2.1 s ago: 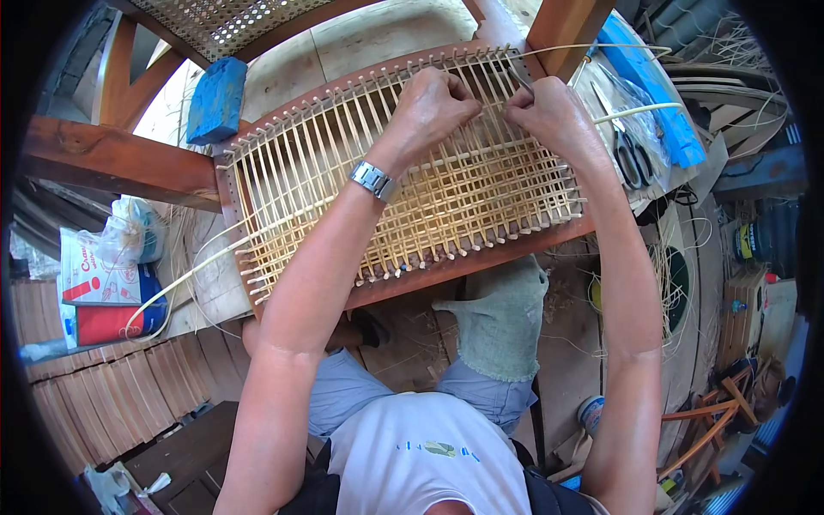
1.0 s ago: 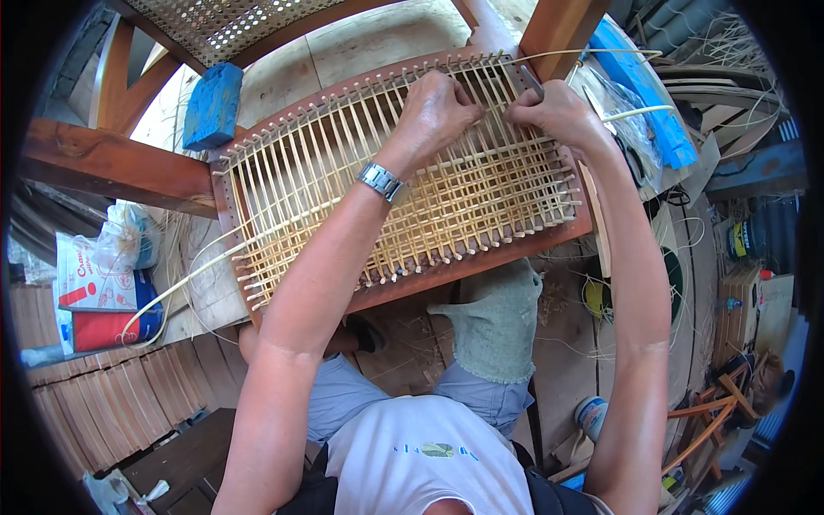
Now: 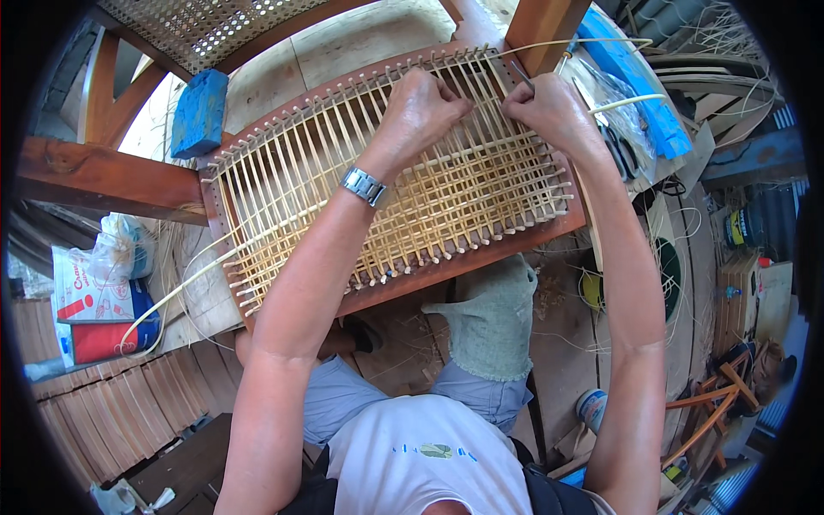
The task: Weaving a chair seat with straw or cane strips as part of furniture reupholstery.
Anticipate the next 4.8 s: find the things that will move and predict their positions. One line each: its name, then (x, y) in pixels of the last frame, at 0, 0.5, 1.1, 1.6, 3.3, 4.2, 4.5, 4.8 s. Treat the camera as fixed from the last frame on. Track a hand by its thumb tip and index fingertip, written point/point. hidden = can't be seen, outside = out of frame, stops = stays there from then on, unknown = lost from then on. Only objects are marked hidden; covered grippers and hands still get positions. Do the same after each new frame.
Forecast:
flat metal weaving tool: (521, 79) (539, 85) (506, 100) (552, 83) (515, 92) hidden hidden hidden
thin cane strip: (303, 188) (303, 184) (323, 174) (328, 172) (328, 168) (324, 170) (289, 194) (308, 181)
left hand: (470, 108)/(451, 115) (480, 101)/(460, 108) (471, 106)/(458, 99) (536, 96)/(526, 89) (502, 88)/(493, 95) (209, 245)/(206, 254) (211, 237)/(213, 239) (227, 227)/(223, 227)
right hand: (513, 106)/(518, 104) (525, 92)/(535, 91) (507, 91)/(517, 88) (556, 77)/(571, 81) (514, 88)/(528, 91) (545, 92)/(551, 82) (539, 94)/(549, 96) (531, 95)/(544, 100)

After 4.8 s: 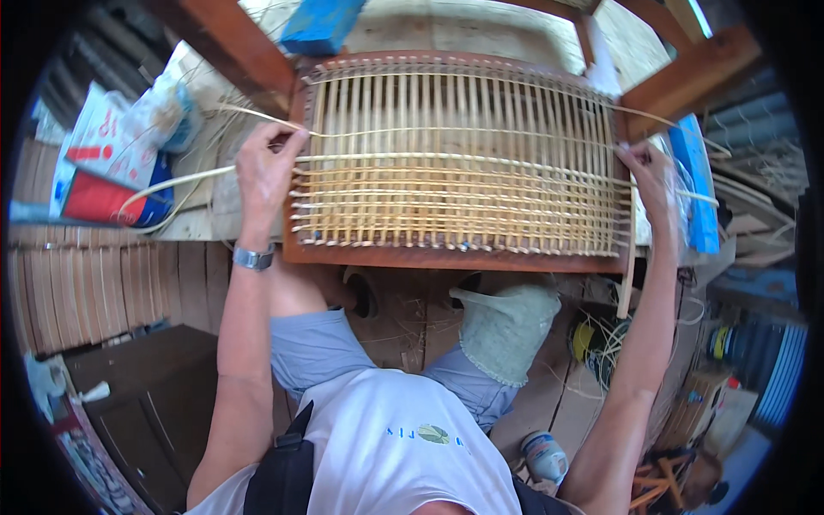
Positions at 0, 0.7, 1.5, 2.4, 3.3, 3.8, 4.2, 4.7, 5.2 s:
blue block: (322, 23) (322, 23) (322, 23) (620, 125) (599, 97) (565, 95) (601, 91) (578, 89) (361, 178)
thin cane strip: (412, 129) (412, 123) (372, 112) (404, 116) (392, 116) (394, 118) (399, 116) (402, 112) (438, 118)
left hand: (303, 135)/(296, 133) (314, 110)/(304, 118) (312, 112)/(306, 118) (308, 101)/(303, 111) stops
right hand: (621, 150)/(629, 159) (632, 151)/(639, 153) (347, 8)/outside (609, 117)/(630, 111) (579, 86)/(638, 112) (564, 92)/(590, 96) (598, 90)/(648, 117) (569, 90)/(611, 99) (566, 131)/(569, 113)

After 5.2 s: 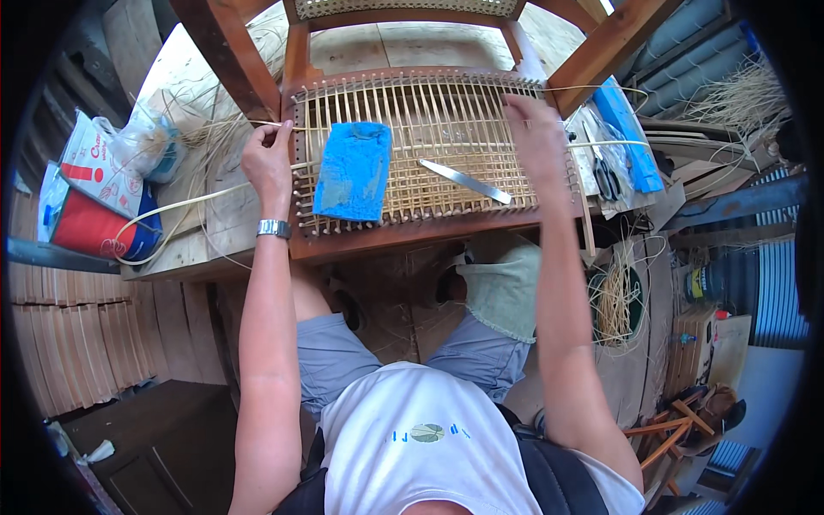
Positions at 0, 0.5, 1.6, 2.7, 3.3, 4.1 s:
flat metal weaving tool: (465, 182) (465, 182) (460, 178) hidden (384, 95) hidden
thin cane strip: (399, 125) (395, 130) (394, 124) (359, 117) (344, 110) (327, 107)
left hand: (287, 122)/(279, 132) (294, 123)/(283, 131) (295, 121)/(284, 127) (294, 119)/(285, 128) (294, 114)/(290, 119) (289, 114)/(291, 116)
right hand: (504, 114)/(505, 101) (557, 124)/(562, 125) (468, 176)/(472, 168) (427, 105)/(424, 103) (408, 83)/(407, 88) (359, 90)/(360, 90)

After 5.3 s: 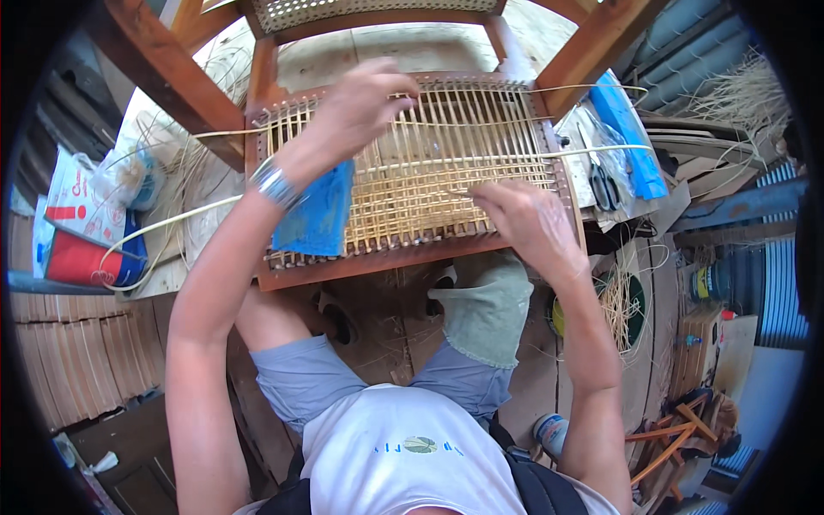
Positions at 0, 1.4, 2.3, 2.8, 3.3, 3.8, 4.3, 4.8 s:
flat metal weaving tool: (474, 194) (401, 125) (457, 111) (445, 94) (486, 110) (516, 87) (510, 93) (535, 103)
thin cane strip: (412, 124) (347, 133) (360, 124) (359, 125) (364, 124) (370, 124) (381, 123) (389, 123)
left hand: (405, 101)/(405, 93) (538, 111)/(539, 108) (541, 99)/(546, 97) (528, 90)/(536, 89) (539, 99)/(547, 96) (540, 86)/(541, 83) (541, 82)/(542, 81) (547, 91)/(541, 87)
right hand: (485, 202)/(483, 192) (430, 126)/(423, 122) (478, 111)/(471, 104) (471, 89)/(462, 84) (509, 111)/(499, 102) (529, 94)/(525, 85) (522, 93)/(520, 85) (547, 105)/(546, 100)

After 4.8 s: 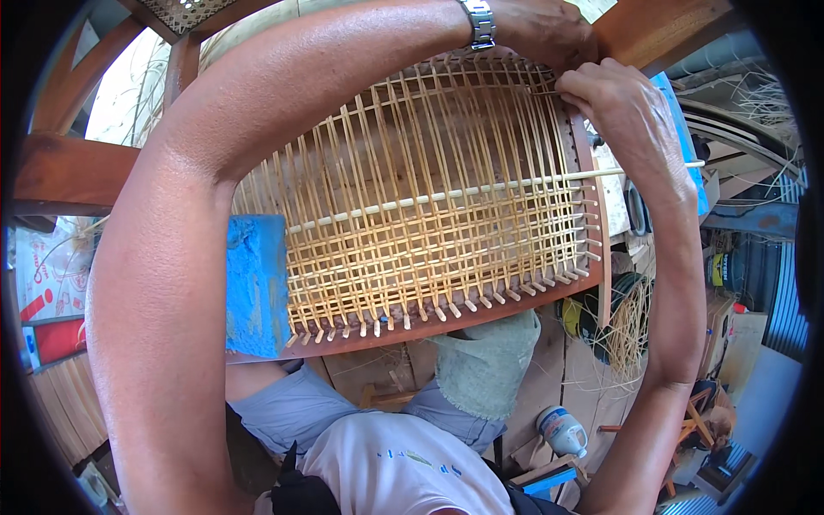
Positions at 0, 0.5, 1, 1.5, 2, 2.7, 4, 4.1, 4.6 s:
flat metal weaving tool: (560, 90) (572, 84) (556, 78) (576, 158) (383, 103) (410, 108) (362, 93) (319, 108) (337, 89)
thin cane strip: (360, 111) (373, 103) (381, 98) (325, 110) (325, 110) (324, 110) (332, 100) (326, 101) (334, 100)
left hand: (576, 69)/(566, 62) (574, 62)/(562, 58) (569, 54)/(554, 48) outside (171, 198)/(171, 209) (183, 173)/(178, 176) (180, 171)/(181, 186) stops
right hand: (578, 94)/(576, 86) (590, 92)/(587, 82) (576, 78)/(572, 69) (601, 172)/(596, 156) (409, 108)/(409, 93) (429, 112)/(427, 98) (368, 81)/(376, 75) (337, 95)/(345, 87) (348, 84)/(355, 75)

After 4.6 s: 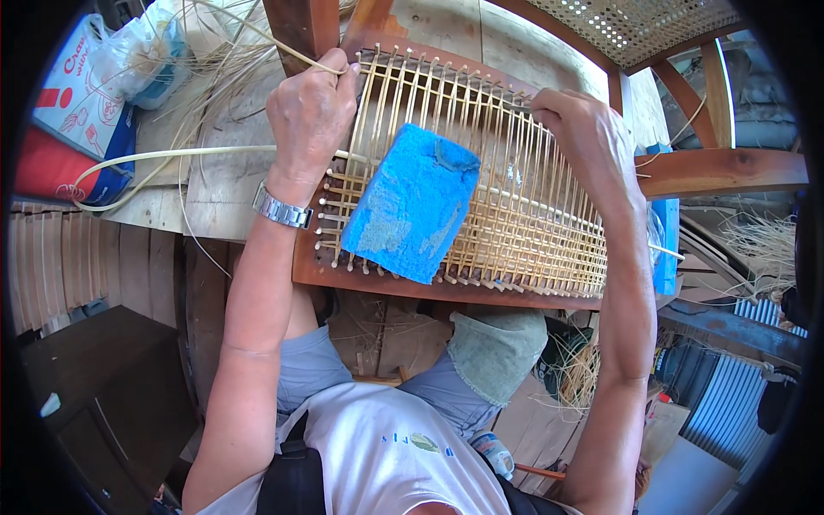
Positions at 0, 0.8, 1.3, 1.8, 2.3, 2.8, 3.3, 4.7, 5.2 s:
flat metal weaving tool: (530, 109) (496, 100) (472, 90) (465, 89) (456, 82) (439, 76) (429, 69) (572, 124) (607, 213)
thin cane strip: (438, 93) (429, 91) (418, 84) (419, 83) (414, 76) (407, 74) (403, 71) (454, 89) (562, 137)
left hand: (355, 66)/(341, 80) (349, 68)/(334, 82) (338, 69)/(324, 82) (350, 67)/(337, 79) (351, 67)/(340, 78) (350, 64)/(344, 70) (347, 63)/(345, 74) (351, 66)/(336, 76) (577, 121)/(577, 109)
right hand: (544, 114)/(546, 110) (508, 99)/(511, 94) (490, 89)/(493, 88) (483, 90)/(486, 88) (472, 78)/(475, 79) (461, 70)/(463, 69) (445, 66)/(449, 63) (584, 134)/(586, 126) (616, 227)/(621, 218)

